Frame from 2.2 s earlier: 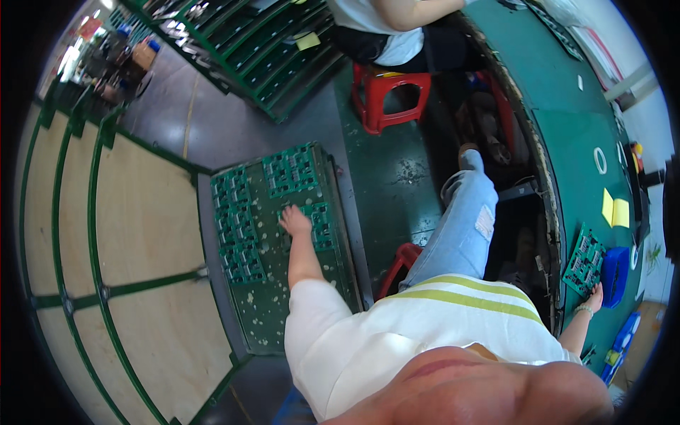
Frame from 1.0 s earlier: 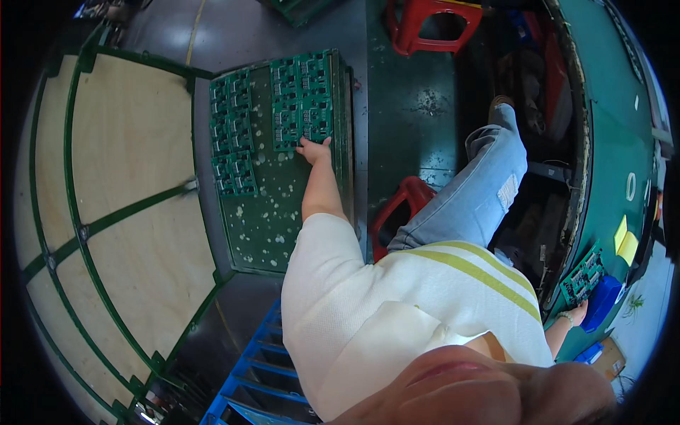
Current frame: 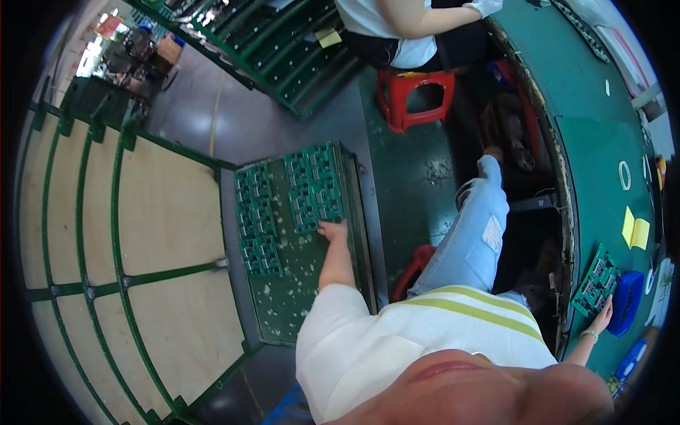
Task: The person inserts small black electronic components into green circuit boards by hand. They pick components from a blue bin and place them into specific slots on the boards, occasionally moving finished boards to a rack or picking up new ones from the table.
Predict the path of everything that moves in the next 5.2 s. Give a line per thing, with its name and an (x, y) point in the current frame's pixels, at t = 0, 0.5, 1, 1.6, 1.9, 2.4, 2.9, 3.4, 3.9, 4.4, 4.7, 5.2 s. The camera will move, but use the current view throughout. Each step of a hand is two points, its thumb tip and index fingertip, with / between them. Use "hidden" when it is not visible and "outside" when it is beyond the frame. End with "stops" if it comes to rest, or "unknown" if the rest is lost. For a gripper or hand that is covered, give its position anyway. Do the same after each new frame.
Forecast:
green circuit board: (596, 283) (588, 284) (588, 285) (559, 217) (494, 190) (338, 226) (328, 248) (330, 247) (326, 245) (322, 247) (325, 244) hidden
left hand: (348, 218)/(320, 219) (426, 193)/(403, 177) (542, 257)/(548, 243) (537, 256)/(541, 246) (470, 225)/(472, 220) (331, 249)/(334, 246) (325, 270)/(330, 268) (330, 255)/(330, 274) (356, 250)/(316, 263) (352, 256)/(320, 263) (357, 235)/(326, 246) (481, 139)/(464, 123)
right hand: (609, 302)/(608, 303) (598, 310)/(604, 303) (589, 323)/(605, 305) (560, 265)/(581, 242) (507, 236)/(533, 204) (548, 230)/(553, 208) (562, 240)/(564, 225) (563, 247)/(564, 234) (561, 256)/(562, 244) (557, 262)/(560, 249) (573, 273)/(577, 265) (613, 336)/(617, 334)

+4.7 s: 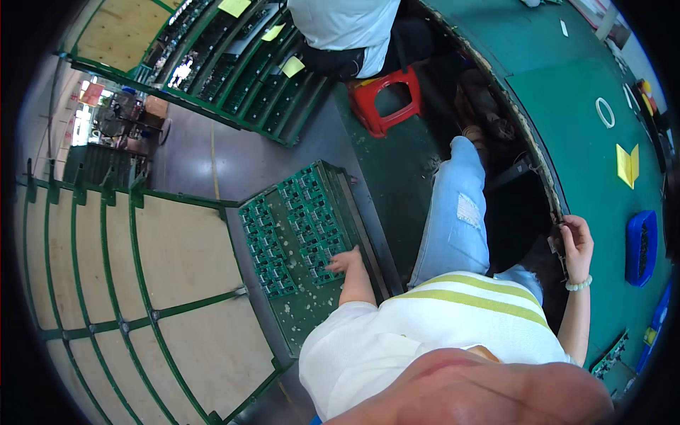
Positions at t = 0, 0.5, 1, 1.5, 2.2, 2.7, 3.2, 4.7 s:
green circuit board: (610, 355) (610, 355) (610, 355) (608, 346) (613, 269) (607, 266) (608, 253) (616, 249)
handful of small black components: hidden hidden hidden hidden hidden hidden (635, 231) (593, 249)
left hand: (354, 245)/(328, 262) (431, 125)/(409, 115) (579, 213)/(590, 191) (580, 217)/(585, 199) (575, 276)/(603, 248) (573, 276)/(594, 257) (574, 263)/(595, 247) (587, 209)/(591, 212)
right hand: (565, 227)/(567, 218) (632, 281)/(636, 278) (623, 326)/(630, 341) (604, 332)/(607, 351) (607, 249)/(610, 252) (630, 227)/(635, 228) (639, 226)/(638, 227) (602, 232)/(596, 228)

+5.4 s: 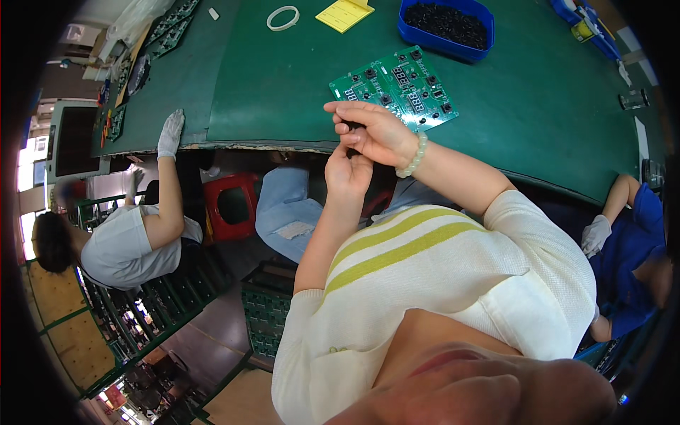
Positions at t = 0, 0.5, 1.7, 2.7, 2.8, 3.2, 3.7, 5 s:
handful of small black components: (352, 127) (426, 65) hidden hidden hidden hidden hidden hidden
handful of small black components: (351, 152) (335, 123) hidden hidden hidden hidden hidden hidden
left hand: (344, 134)/(350, 127) (323, 105)/(334, 98) (353, 70)/(343, 73) (357, 70)/(355, 72) (358, 70)/(355, 72) (354, 74)/(351, 70) (305, 80)/(313, 71) (314, 87)/(316, 85)
right hand: (341, 108)/(327, 108) (409, 48)/(399, 46) (393, 49)/(397, 47) (398, 48)/(406, 48) (397, 48)/(405, 48) (399, 39)/(404, 41) (419, 28)/(411, 32) (418, 69)/(420, 63)

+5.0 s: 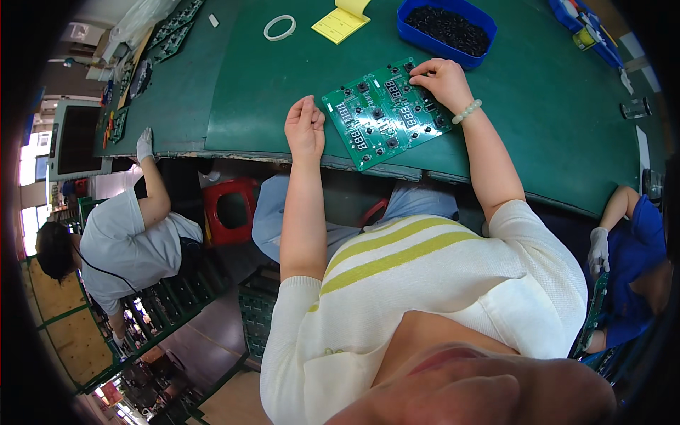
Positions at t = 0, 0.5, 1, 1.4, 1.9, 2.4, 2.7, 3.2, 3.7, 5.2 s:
left hand: (308, 100)/(309, 98) (353, 102)/(348, 99) (354, 106)/(351, 103) (353, 107)/(351, 105) (336, 103)/(338, 103) (295, 106)/(309, 101) (295, 106)/(311, 99) (303, 107)/(313, 97) (309, 107)/(314, 103) (359, 101)/(353, 98)
right hand: (412, 81)/(414, 75) (413, 81)/(410, 77) (410, 83)/(408, 79) (409, 82)/(408, 77) (427, 60)/(422, 62) (433, 84)/(429, 78) (432, 89)/(426, 82) (403, 84)/(404, 77) (405, 86)/(405, 80) (426, 51)/(420, 55)

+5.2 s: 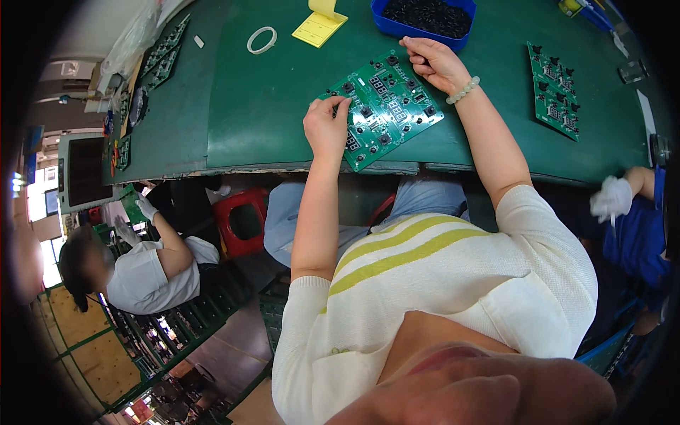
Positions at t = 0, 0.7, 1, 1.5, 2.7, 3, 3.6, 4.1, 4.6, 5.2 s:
left hand: (347, 102)/(341, 100) (348, 104)/(344, 103) (307, 102)/(318, 106) (309, 136)/(307, 124) (340, 135)/(336, 132) (340, 137)/(335, 133) (338, 137)/(337, 132) (309, 140)/(311, 130) (320, 127)/(331, 130) (341, 128)/(342, 125)
right hand: (406, 41)/(402, 45) (409, 95)/(405, 88) (406, 97)/(403, 91) (409, 94)/(407, 89) (419, 38)/(409, 40) (414, 43)/(404, 40) (402, 95)/(401, 88) (405, 98)/(401, 94) (406, 98)/(406, 94) (413, 45)/(401, 45)

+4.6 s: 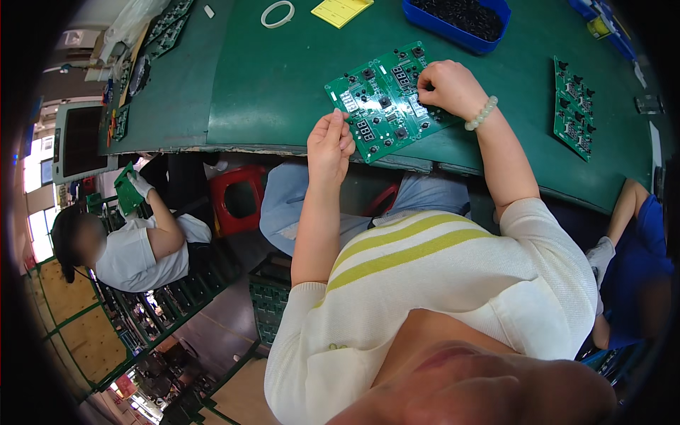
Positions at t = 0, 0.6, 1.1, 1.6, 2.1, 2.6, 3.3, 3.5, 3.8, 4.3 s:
green circuit board: (394, 102) (395, 100) (395, 101) (395, 101) (388, 103) (388, 102) (389, 102) (387, 101) (379, 94) (386, 93)
handful of small black components: hidden (460, 65) (445, 60) hidden hidden hidden hidden hidden hidden (447, 63)
left hand: (334, 112)/(345, 116) (357, 115)/(358, 112) (373, 114)/(367, 112) (371, 117)/(368, 116) (323, 124)/(335, 115) (330, 139)/(343, 139) (344, 140)/(346, 133) (344, 136)/(346, 132) (339, 122)/(339, 123) (345, 119)/(340, 121)
right hand: (426, 93)/(428, 89) (443, 41)/(430, 38) (436, 39)/(424, 33) (412, 72)/(408, 69) (405, 96)/(411, 94) (403, 98)/(411, 97) (404, 97)/(409, 94) (403, 95)/(406, 93) (394, 79)/(400, 79) (434, 42)/(422, 38)

